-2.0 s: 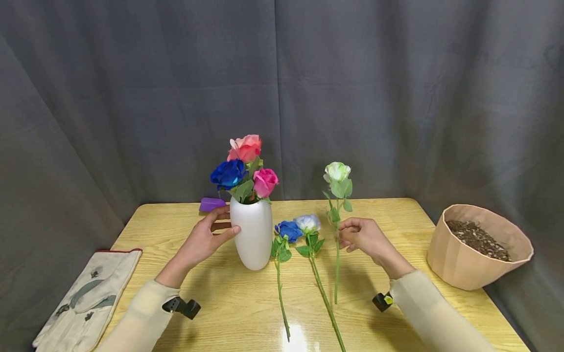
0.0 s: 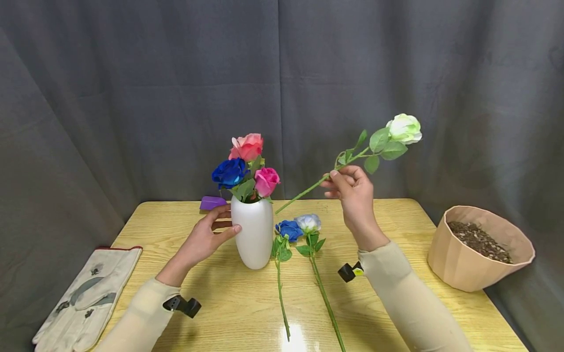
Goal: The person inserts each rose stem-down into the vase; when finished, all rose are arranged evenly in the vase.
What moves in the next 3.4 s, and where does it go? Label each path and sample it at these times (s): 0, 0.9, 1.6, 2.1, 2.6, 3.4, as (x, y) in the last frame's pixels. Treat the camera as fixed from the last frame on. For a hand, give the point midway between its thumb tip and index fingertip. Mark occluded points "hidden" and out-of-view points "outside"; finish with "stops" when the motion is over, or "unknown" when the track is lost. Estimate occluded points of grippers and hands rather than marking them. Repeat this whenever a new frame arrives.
pale green rose: (363, 154) (368, 153) (354, 151) (333, 151) (320, 153) (305, 150)
right hand: (333, 172) (337, 165) (323, 167) (305, 171) (290, 176) (281, 176)

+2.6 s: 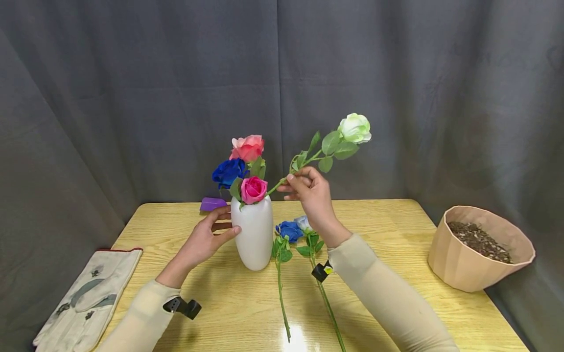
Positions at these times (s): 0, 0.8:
pale green rose: (320, 154) (305, 151)

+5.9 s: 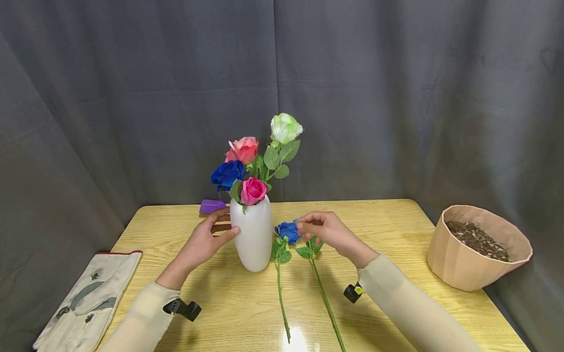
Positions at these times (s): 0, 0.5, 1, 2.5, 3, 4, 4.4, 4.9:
white-lavender rose: (313, 263) (313, 263) (313, 263) (313, 264) (312, 263) (320, 243) (322, 229) (325, 208)
right hand: (298, 222) (309, 237) (319, 253) (321, 284) (320, 283) (323, 258) (322, 245) (320, 226)

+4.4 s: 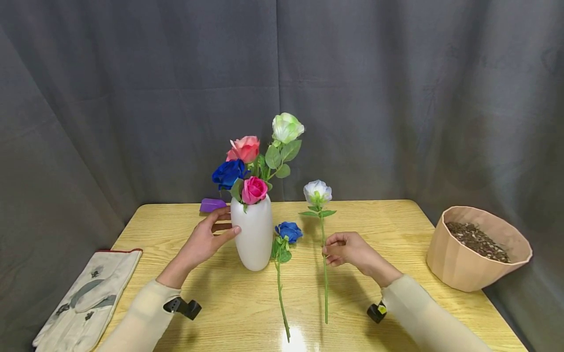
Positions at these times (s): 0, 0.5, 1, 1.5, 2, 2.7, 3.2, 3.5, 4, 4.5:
white-lavender rose: (323, 229) (326, 208) (338, 185) (352, 166) (357, 158) (358, 151) (347, 146) (336, 148) (327, 148) (318, 151)
right hand: (322, 245) (320, 226) (324, 205) (327, 188) (325, 177) (324, 167) (313, 167) (301, 171) (290, 176) (287, 177)

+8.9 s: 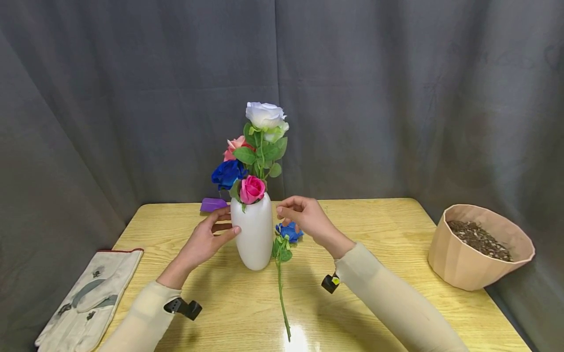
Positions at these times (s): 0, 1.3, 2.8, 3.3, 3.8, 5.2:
small light blue rose: (279, 260) (279, 260) (279, 260) (279, 257) (282, 255) (300, 205)
right hand: (279, 207) (281, 253) (283, 272) (285, 267) (286, 265) (299, 214)

